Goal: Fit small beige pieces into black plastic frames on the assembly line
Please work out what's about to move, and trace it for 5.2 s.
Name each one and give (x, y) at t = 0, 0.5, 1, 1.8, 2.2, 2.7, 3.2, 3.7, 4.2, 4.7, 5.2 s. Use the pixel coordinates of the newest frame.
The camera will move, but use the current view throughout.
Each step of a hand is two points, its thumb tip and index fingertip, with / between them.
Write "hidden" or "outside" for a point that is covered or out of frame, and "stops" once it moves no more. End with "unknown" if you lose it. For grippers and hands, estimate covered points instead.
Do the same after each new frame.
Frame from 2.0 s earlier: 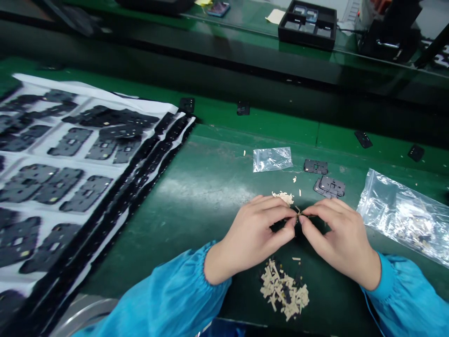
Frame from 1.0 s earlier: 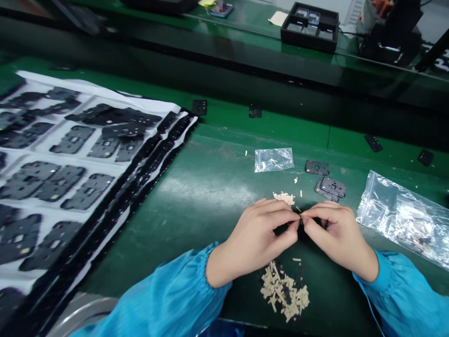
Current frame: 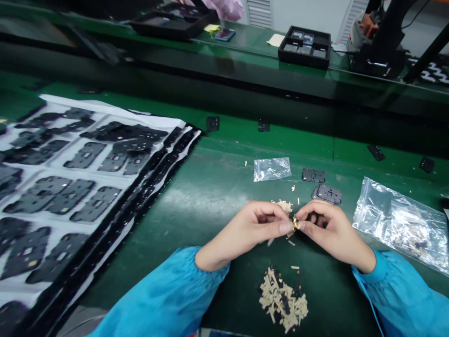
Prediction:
black plastic frame: (264, 125) (264, 125) (264, 125) (264, 125) (281, 130) (294, 154) (292, 226) (278, 208) (265, 193) (240, 197) (229, 203)
small black and beige piece: (295, 224) (302, 236) (295, 226) (300, 219) (327, 228) (330, 211) (305, 210) (310, 209) (314, 210) (320, 206) (318, 208)
left hand: (295, 227)/(289, 233) (304, 242)/(292, 265) (294, 233)/(286, 247) (296, 224)/(283, 245) (283, 127)/(274, 125) (282, 154)/(292, 151) (292, 226)/(299, 211) (288, 211)/(283, 183) (269, 192)/(270, 173) (255, 196)/(262, 178) (255, 197)/(262, 185)
right hand: (298, 223)/(296, 222) (302, 233)/(307, 236) (301, 230)/(298, 226) (309, 235)/(314, 225) (325, 232)/(332, 234) (334, 215)/(330, 211) (307, 213)/(310, 187) (312, 209)/(311, 197) (317, 204)/(313, 202) (326, 198)/(321, 199) (323, 201)/(319, 201)

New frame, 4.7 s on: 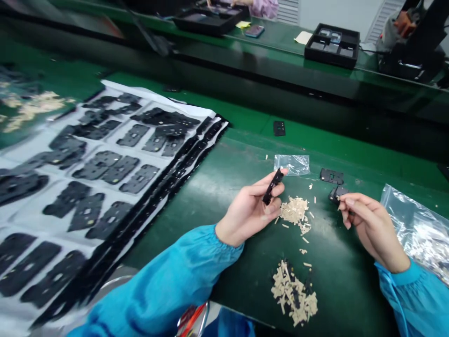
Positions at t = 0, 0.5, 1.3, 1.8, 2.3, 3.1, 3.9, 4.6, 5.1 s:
black plastic frame: (273, 186) (269, 190) (258, 169) (254, 167) (266, 174) (302, 230) (302, 253) (301, 213) (311, 218)
small black and beige piece: (339, 207) (337, 208) hidden hidden hidden (313, 207) (316, 236) (326, 217) (325, 195)
left hand: (277, 189)/(285, 172) (278, 189)/(285, 178) (263, 168)/(264, 157) (259, 163)/(261, 155) (268, 171)/(275, 163) (317, 219)/(320, 221) (316, 240)/(303, 259) (307, 205)/(309, 193) (312, 219)/(314, 188)
right hand: (346, 199)/(340, 200) (343, 202)/(337, 201) (379, 182)/(373, 181) (345, 199)/(343, 193) (340, 196)/(342, 199) (330, 216)/(315, 204) (320, 235)/(321, 242) (329, 215)/(334, 223) (320, 216)/(326, 197)

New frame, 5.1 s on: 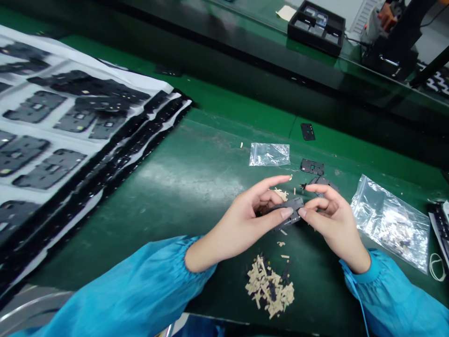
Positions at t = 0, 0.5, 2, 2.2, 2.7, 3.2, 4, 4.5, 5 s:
black plastic frame: (289, 212) (279, 195) (281, 213) stops
small black and beige piece: (304, 187) (309, 190) (296, 220) stops
left hand: (289, 213)/(292, 180) (286, 199)/(286, 201) (286, 211)/(293, 193) stops
right hand: (298, 209)/(305, 189) (307, 202)/(309, 194) (303, 220)/(305, 231) (303, 218)/(305, 229) (304, 219)/(305, 231) (303, 219)/(305, 230) (302, 219)/(306, 230) (302, 219)/(306, 231) (302, 222)/(300, 227)

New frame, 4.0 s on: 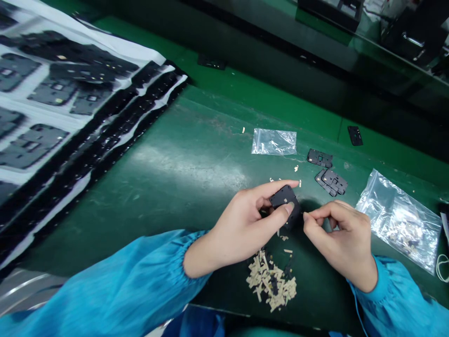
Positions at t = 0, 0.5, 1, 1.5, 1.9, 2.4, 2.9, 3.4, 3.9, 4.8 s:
black plastic frame: (286, 206) (286, 206) (287, 207) (288, 207) (287, 207) (288, 207) (289, 208) (298, 206) (305, 207) (319, 209)
left hand: (293, 205)/(300, 186) (291, 205)/(300, 186) (292, 206)/(299, 188) (292, 207)/(300, 188) (293, 207)/(301, 188) (292, 207)/(301, 188) (295, 210)/(302, 189) (293, 208)/(300, 186) (297, 209)/(301, 189) (285, 213)/(291, 211)
right hand: (310, 214)/(313, 226) (310, 214)/(314, 227) (309, 217)/(306, 222) (309, 217)/(306, 223) (309, 218)/(306, 224) (307, 218)/(306, 223) (307, 218)/(307, 224) (313, 211)/(310, 213) (303, 214)/(304, 225) (315, 205)/(315, 223)

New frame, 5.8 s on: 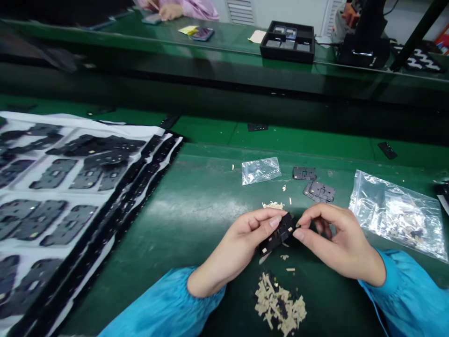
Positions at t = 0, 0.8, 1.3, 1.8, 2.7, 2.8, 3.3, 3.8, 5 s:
black plastic frame: (276, 235) (279, 240) (306, 175) (332, 143) stops
small black and beige piece: hidden hidden hidden (299, 285) (299, 252) (295, 239) (288, 227) (289, 218) (286, 218)
left hand: (284, 219)/(290, 219) (290, 225)/(297, 226) (268, 199)/(268, 181) (293, 295)/(293, 290) (289, 255)/(298, 253) (287, 238)/(293, 243) (284, 222)/(285, 233) (284, 217)/(289, 226) (281, 225)/(290, 235)
right hand: (295, 231)/(299, 230) (290, 232)/(307, 224) (313, 177)/(313, 193) (303, 281)/(300, 276) (299, 260)/(303, 251) (294, 241)/(298, 240) (289, 229)/(291, 234) (291, 220)/(293, 226) (295, 224)/(288, 221)

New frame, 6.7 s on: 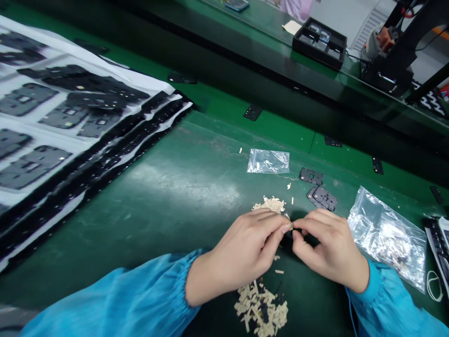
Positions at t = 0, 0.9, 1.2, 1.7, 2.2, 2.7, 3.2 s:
left hand: (284, 226)/(289, 236) (285, 219)/(281, 238) (286, 223)/(282, 240) (285, 224)/(291, 223) (283, 225)/(293, 223) (281, 227)/(292, 226) (284, 227)/(294, 228)
right hand: (295, 230)/(292, 235) (293, 239)/(286, 220) (289, 238)/(291, 235) (297, 224)/(296, 230) (296, 228)/(293, 232) (296, 230)/(290, 233) (297, 231)/(289, 234)

